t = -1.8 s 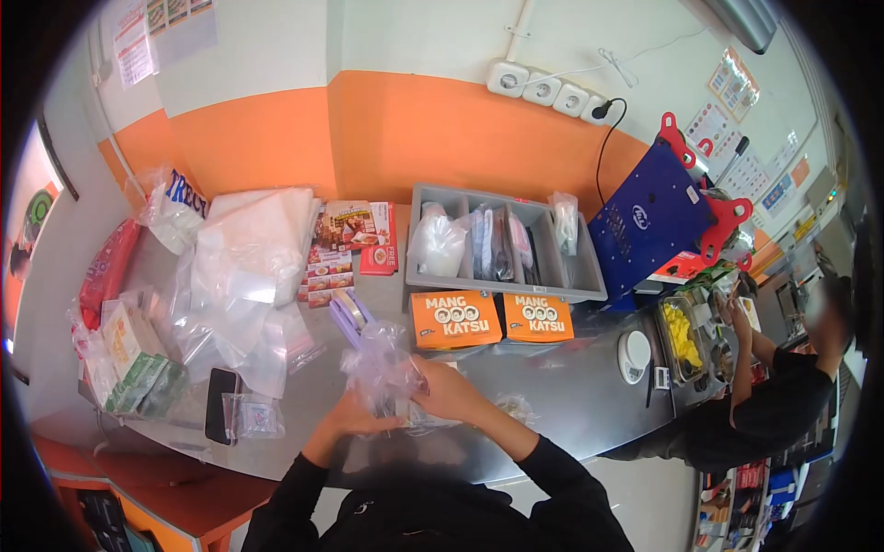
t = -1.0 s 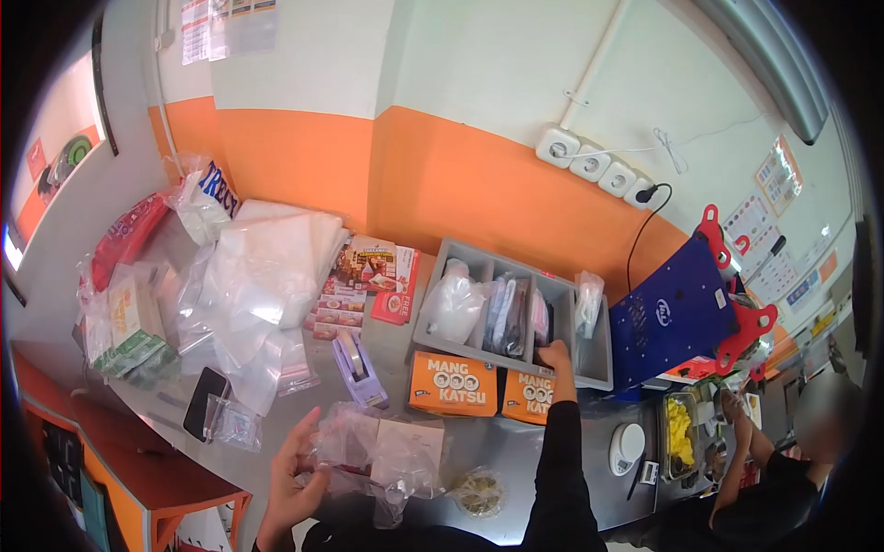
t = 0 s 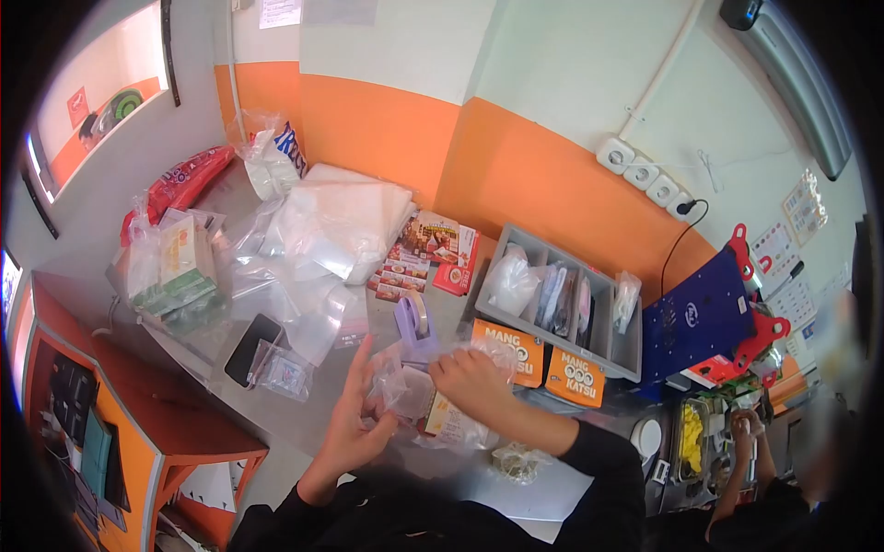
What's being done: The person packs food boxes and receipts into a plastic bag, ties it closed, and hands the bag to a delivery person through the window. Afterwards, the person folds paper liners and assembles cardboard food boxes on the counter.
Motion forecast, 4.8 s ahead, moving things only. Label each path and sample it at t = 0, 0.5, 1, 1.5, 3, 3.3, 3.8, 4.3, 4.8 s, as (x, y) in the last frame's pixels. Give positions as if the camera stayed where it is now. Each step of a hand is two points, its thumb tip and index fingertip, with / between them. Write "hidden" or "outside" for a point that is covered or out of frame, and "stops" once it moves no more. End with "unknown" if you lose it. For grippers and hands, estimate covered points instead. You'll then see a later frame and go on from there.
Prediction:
clear plastic bag with food boxes and receipt: (428, 400) (436, 411) (450, 422) (402, 389) (466, 402) (470, 400) (471, 402) (476, 403) (459, 403)
left hand: (391, 413)/(363, 336) (369, 410)/(365, 372) (436, 394)/(435, 351) (422, 416)/(432, 384) (451, 403)/(456, 372) (454, 414)/(461, 371) (467, 418)/(463, 370) (424, 384)/(433, 369) (431, 418)/(424, 349)
right hand: (453, 383)/(445, 370) (552, 387)/(549, 350) (446, 399)/(450, 376) (423, 413)/(431, 351) (512, 369)/(505, 372) (514, 363)/(504, 365) (515, 373)/(513, 367) (543, 382)/(538, 374) (446, 399)/(443, 379)

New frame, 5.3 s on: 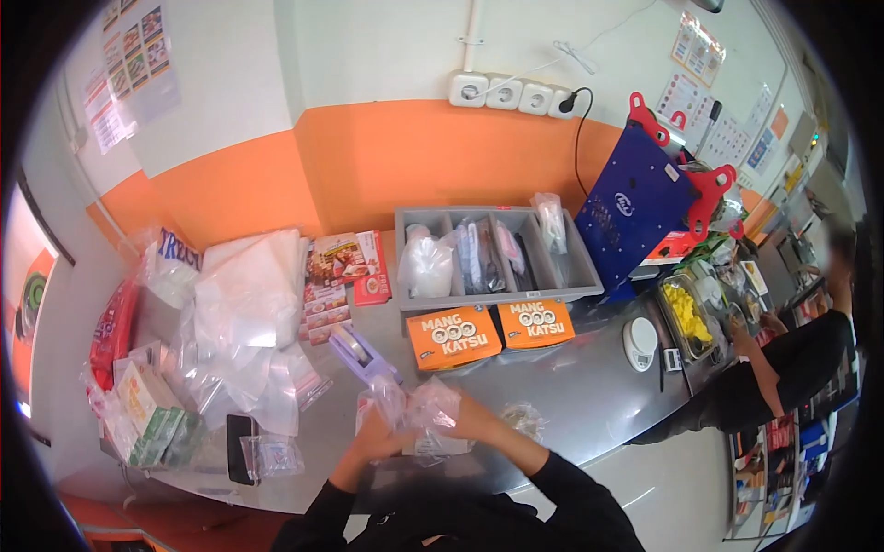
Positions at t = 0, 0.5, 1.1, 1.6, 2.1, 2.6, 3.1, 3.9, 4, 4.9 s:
clear plastic bag with food boxes and receipt: (414, 418) (410, 438) (353, 450) (425, 438) (403, 444) (395, 435) (398, 447) (385, 440) stops
white cable tie: hidden hidden hidden hidden (572, 240) hidden hidden (410, 460) (409, 457) (396, 442)
left hand: (421, 430)/(417, 409) (421, 436)/(423, 426) (353, 450)/(347, 440) (416, 431)/(406, 416) (417, 437)/(402, 413) (422, 445)/(407, 414) (417, 455)/(408, 438) (387, 433)/(384, 429) (388, 435)/(384, 430) (395, 444)/(386, 437)
right hand: (423, 436)/(413, 387) (449, 440)/(441, 379) (556, 322)/(554, 317) (563, 276)/(571, 271) (570, 258)/(567, 258) (417, 472)/(418, 466) (410, 458)/(414, 446) (407, 460)/(408, 455) (406, 458)/(407, 450) (402, 439)/(398, 438)

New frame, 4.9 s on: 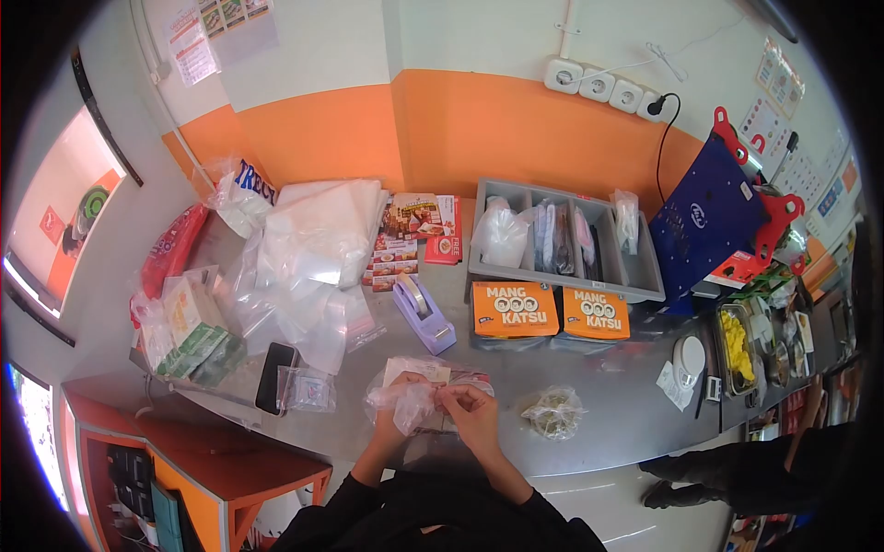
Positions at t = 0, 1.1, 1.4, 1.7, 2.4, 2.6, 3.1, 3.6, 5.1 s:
drink cup in a small clear bag: (555, 413) (555, 413) (555, 413) (555, 413) (554, 418) (572, 409) (583, 420) (576, 414) (351, 402)
white cable tie: (439, 391) hidden hidden hidden (377, 400) (377, 400) hidden hidden (359, 393)
left hand: (435, 396)/(428, 388) (436, 403)/(429, 384) (437, 398)/(420, 367) (448, 485)/(454, 466) (569, 408)/(559, 408) (577, 416)/(568, 420) (601, 412)/(604, 395) (593, 403)/(592, 395) (368, 406)/(363, 391)
right hand: (444, 393)/(440, 391) (440, 399)/(444, 390) (462, 440)/(462, 440) (577, 415)/(586, 404) (607, 392)/(604, 387) (616, 383)/(614, 382) (617, 395)/(611, 387) (599, 405)/(597, 397) (436, 375)/(432, 344)

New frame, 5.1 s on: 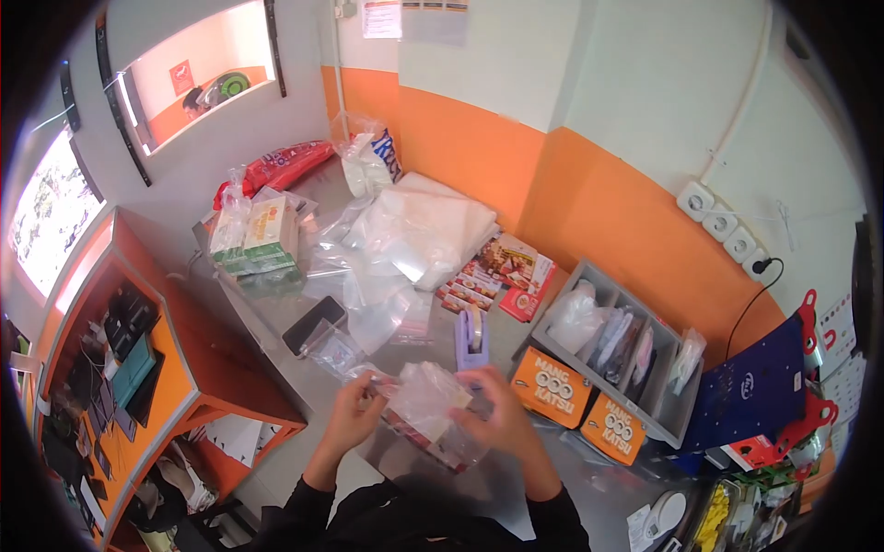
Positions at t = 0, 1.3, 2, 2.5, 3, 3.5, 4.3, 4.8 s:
clear plastic bag with food boxes and receipt: (431, 414) hidden hidden (410, 424) (394, 420) (398, 422) (409, 418) (408, 420)
drink cup in a small clear bag: (370, 385) hidden hidden (363, 361) (346, 368) (344, 372) (330, 370) (324, 372)
white cable tie: (387, 382) hidden hidden hidden hidden (351, 378) (331, 359) (333, 361)

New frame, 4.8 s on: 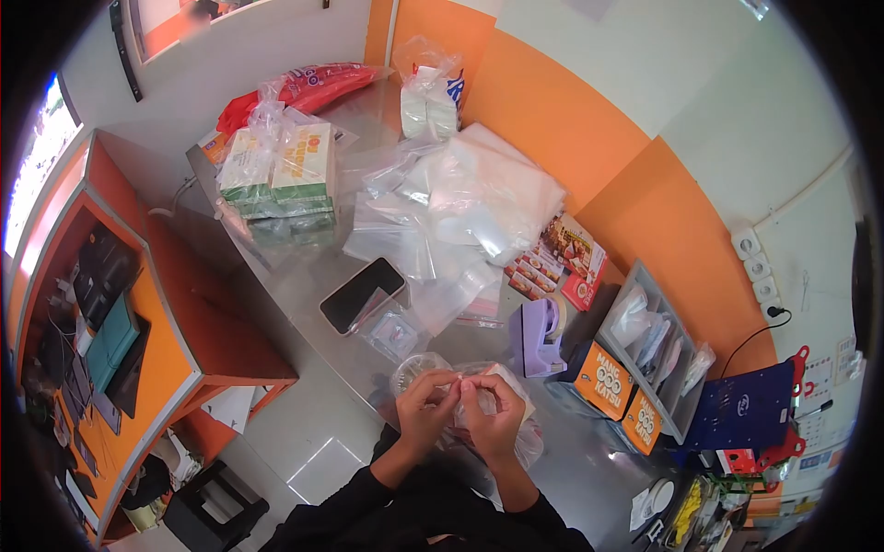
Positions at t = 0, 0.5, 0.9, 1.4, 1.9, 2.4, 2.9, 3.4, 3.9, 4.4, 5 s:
clear plastic bag with food boxes and receipt: (490, 417) (485, 422) (480, 431) (485, 430) (493, 430) (481, 424) (474, 441) (374, 536) (154, 544) (87, 502) (68, 456)
drink cup in a small clear bag: (418, 377) (417, 378) (418, 377) (425, 375) (436, 370) (436, 377) (436, 394) (281, 524) (95, 512) hidden hidden
white cable tie: (460, 377) (461, 375) (462, 377) (466, 366) (473, 370) (456, 443) (433, 530) outside hidden hidden hidden
left hand: (459, 386)/(456, 377) (457, 384)/(452, 363) (453, 382)/(456, 365) (461, 372)/(463, 366) (470, 380)/(469, 373) (438, 389)/(424, 359) (443, 454)/(419, 424) (377, 534)/(348, 493) outside/(169, 517) (115, 515)/(112, 496) (89, 467)/(100, 454)
right hand: (465, 385)/(467, 384) (467, 382)/(468, 384) (470, 379)/(468, 373) (473, 364)/(474, 359) (485, 374)/(481, 366) (484, 404)/(493, 369) (507, 427)/(502, 404) outside/(376, 550) unknown

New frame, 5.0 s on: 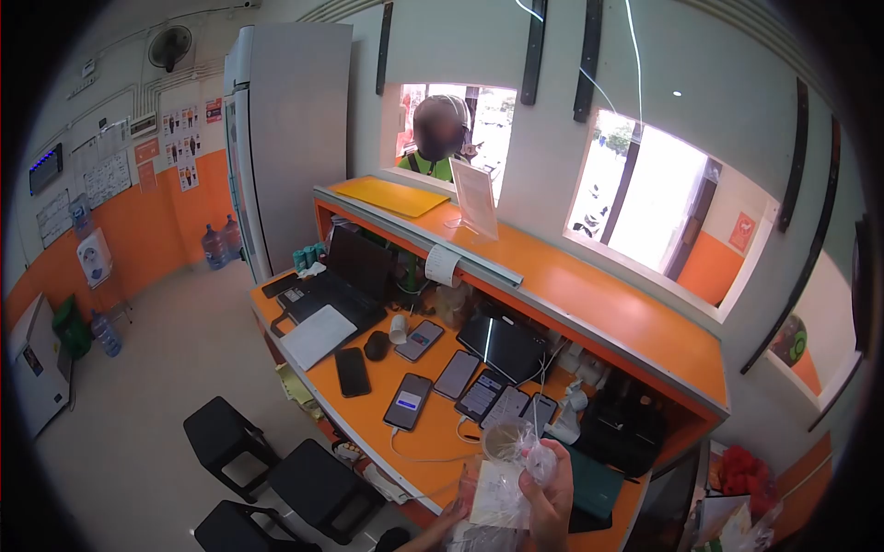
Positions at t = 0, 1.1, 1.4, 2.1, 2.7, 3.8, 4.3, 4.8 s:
clear plastic bag with food boxes and receipt: (497, 500) (475, 440) (486, 437) (523, 434) (598, 443) (648, 287) (643, 296) (638, 293)
drink cup in a small clear bag: (504, 442) (527, 401) (539, 410) (584, 413) (674, 416) (684, 290) (683, 288) hidden
white cable tie: (536, 418) (569, 406) (575, 416) (616, 414) (686, 392) hidden hidden hidden
left hand: (466, 504)/(470, 499) (428, 472)/(448, 419) (443, 468)/(473, 422) (474, 447)/(514, 421) (569, 460)/(577, 410) (624, 321)/(622, 269) (620, 321)/(616, 264) (617, 355)/(612, 310)
right hand: (524, 476)/(545, 443) (509, 419)/(549, 413) (529, 436)/(558, 424) (586, 450)/(596, 417) (687, 443)/(660, 390) (715, 210)/(699, 219) (705, 226)/(689, 239) (697, 238)/(711, 255)

